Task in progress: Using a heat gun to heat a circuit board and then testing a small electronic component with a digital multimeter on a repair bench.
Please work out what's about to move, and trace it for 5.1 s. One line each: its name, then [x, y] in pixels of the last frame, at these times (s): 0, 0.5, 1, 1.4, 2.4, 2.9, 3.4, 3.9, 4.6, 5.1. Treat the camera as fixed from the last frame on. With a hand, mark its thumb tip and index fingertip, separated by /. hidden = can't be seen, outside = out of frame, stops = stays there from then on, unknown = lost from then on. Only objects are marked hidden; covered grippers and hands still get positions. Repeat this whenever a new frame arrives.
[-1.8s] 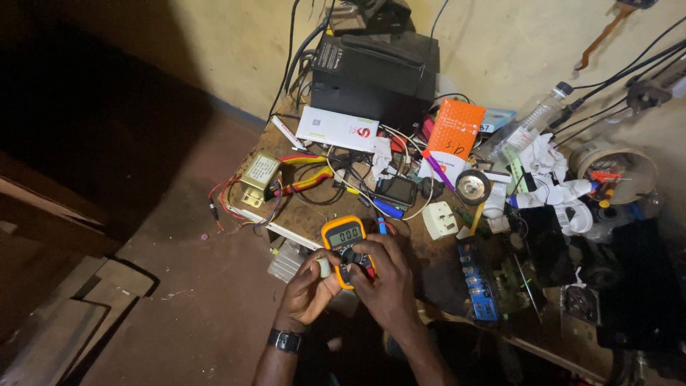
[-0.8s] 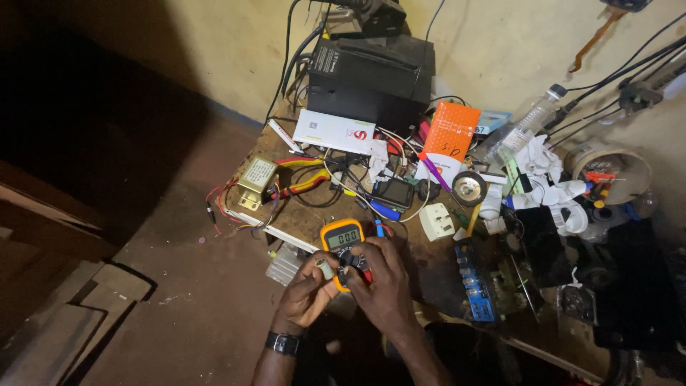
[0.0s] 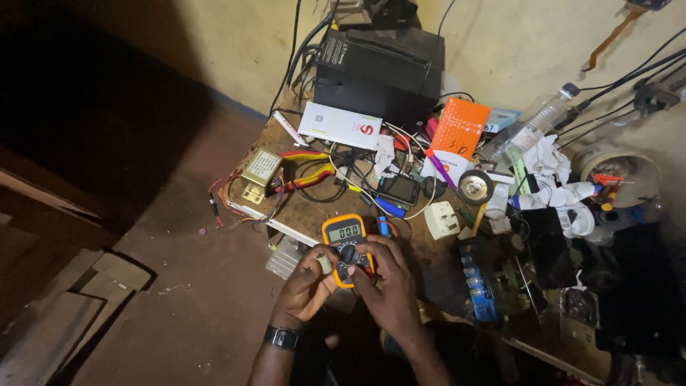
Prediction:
orange digital multimeter: [347, 249] [349, 249] [348, 250] [350, 251] [352, 252] [352, 251] [351, 251] [334, 235] [315, 229] [303, 223]
small grey cylindrical component: [324, 264] [325, 265] [323, 267] [325, 268] [328, 268] [326, 268] [326, 268] [314, 252] [293, 250] [280, 247]
red test probe: hidden hidden hidden hidden [322, 232] [322, 232] [322, 232] hidden hidden [355, 271]
left hand: [315, 265]/[335, 262] [315, 264]/[334, 263] [313, 263]/[333, 266] [315, 265]/[334, 267] [321, 265]/[337, 267] [319, 263]/[335, 266] [319, 263]/[336, 266] [308, 250]/[322, 248] [280, 246]/[301, 246] [267, 245]/[287, 243]
right hand: [353, 268]/[356, 249] [356, 270]/[366, 248] [355, 269]/[368, 246] [357, 270]/[366, 251] [356, 268]/[372, 247] [354, 267]/[370, 245] [354, 267]/[370, 246] [377, 263]/[384, 246] [337, 294]/[334, 280] [381, 290]/[372, 273]

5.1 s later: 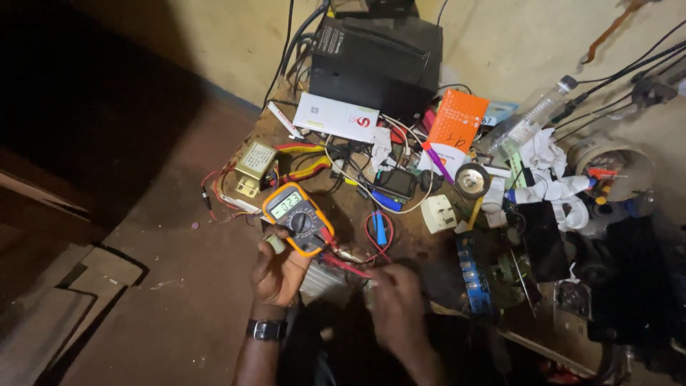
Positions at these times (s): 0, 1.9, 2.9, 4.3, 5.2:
orange digital multimeter: [299, 219] [343, 220] [334, 226] stops
small grey cylindrical component: [275, 243] [339, 224] [354, 296] [358, 297] [353, 305]
red test probe: [352, 268] [560, 292] [395, 312] [384, 312] [376, 328]
left hand: [262, 242]/[283, 239] [343, 228]/[349, 219] [354, 299]/[361, 285] [360, 304]/[370, 286] [356, 301]/[353, 301]
right hand: [378, 287]/[370, 270] [528, 330]/[533, 291] [393, 331]/[381, 326] [398, 326]/[390, 328] [380, 338]/[378, 336]

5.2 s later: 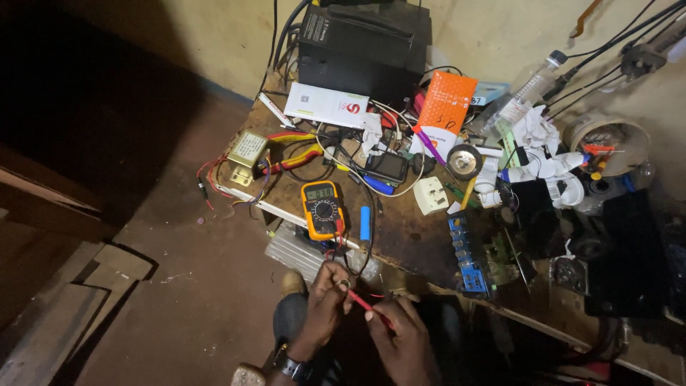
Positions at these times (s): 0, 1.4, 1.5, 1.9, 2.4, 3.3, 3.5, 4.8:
small grey cylindrical component: [344, 285] [342, 293] [344, 296] stops
red test probe: [366, 306] [366, 328] [367, 332] [363, 325] [364, 328] [363, 326] stops
black test probe: hidden [401, 311] [403, 303] [361, 309] stops
left hand: [347, 281]/[345, 281] [351, 301]/[347, 290] [354, 300]/[349, 292] [355, 309]/[357, 298] [358, 304]/[359, 298] [360, 304]/[364, 309] [358, 302]/[366, 299] [359, 302]/[361, 305]
right hand: [370, 315]/[369, 313] [406, 310]/[408, 288] [401, 315]/[405, 287] [377, 322]/[362, 303] [374, 321]/[364, 302] [371, 324]/[373, 310] [373, 320]/[376, 311] [371, 318]/[372, 306]

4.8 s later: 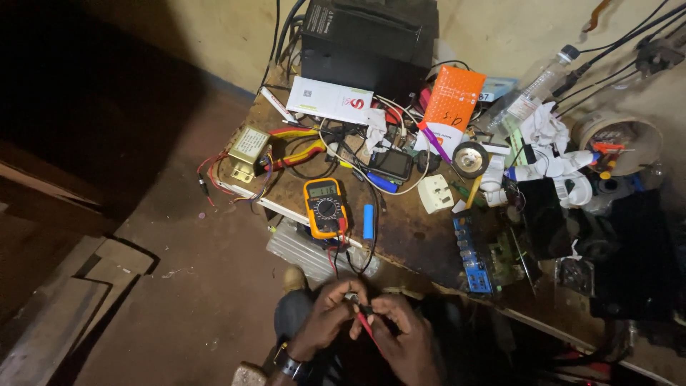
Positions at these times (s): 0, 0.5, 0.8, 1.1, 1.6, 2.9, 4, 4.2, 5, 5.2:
small grey cylindrical component: [352, 297] [350, 297] [349, 295] [347, 294] [350, 295] [342, 292] [313, 261] [316, 258] [315, 249] [315, 248]
red test probe: [366, 324] [371, 334] [370, 332] [368, 329] [368, 328] [364, 318] [345, 280] [348, 278] [346, 268] [345, 269]
black test probe: [367, 310] [366, 309] [365, 308] [363, 307] [365, 305] [360, 303] [347, 273] [347, 269] [349, 264] [348, 263]
left hand: [362, 303]/[364, 306] [361, 301]/[364, 303] [359, 303]/[361, 303] [357, 299]/[360, 301] [361, 299]/[366, 298] [355, 298]/[356, 296] [319, 267]/[322, 260] [320, 264]/[323, 257] [323, 253]/[324, 248] [322, 254]/[324, 248]
right hand: [374, 319]/[375, 307] [375, 315]/[370, 307] [372, 315]/[368, 305] [370, 312]/[365, 305] [373, 309]/[367, 304] [371, 305]/[363, 296] [379, 230]/[376, 221] [361, 195]/[357, 190] [330, 210]/[334, 201] [330, 210]/[332, 201]

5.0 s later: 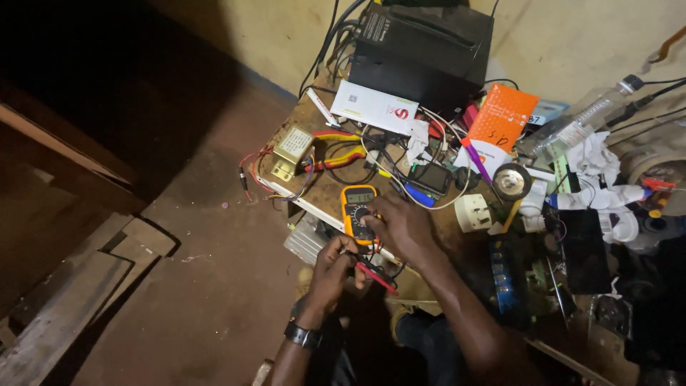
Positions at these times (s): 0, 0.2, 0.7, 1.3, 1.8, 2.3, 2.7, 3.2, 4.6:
small grey cylindrical component: [347, 254] [347, 254] [347, 255] [356, 267] [359, 272] [362, 274] stops
red test probe: [376, 278] [376, 279] [375, 277] [368, 284] [377, 296] [375, 295] [375, 293] [374, 300] [374, 299]
black test probe: [379, 273] [379, 273] [380, 274] [374, 278] [375, 282] [379, 283] [380, 283] [376, 291] [377, 290]
left hand: [354, 259]/[356, 254] [354, 260]/[356, 255] [353, 258]/[357, 254] [363, 276]/[365, 269] [367, 280]/[372, 275] [370, 283]/[373, 272] [369, 282]/[372, 274] [367, 280]/[366, 270] [367, 284]/[375, 281]
right hand: [367, 217]/[370, 209] [366, 217]/[369, 208] [372, 217]/[371, 212] [375, 287]/[367, 284] [385, 289]/[371, 286] [386, 293]/[380, 291] [389, 294]/[385, 285] [382, 299]/[374, 285] [385, 300]/[376, 287]

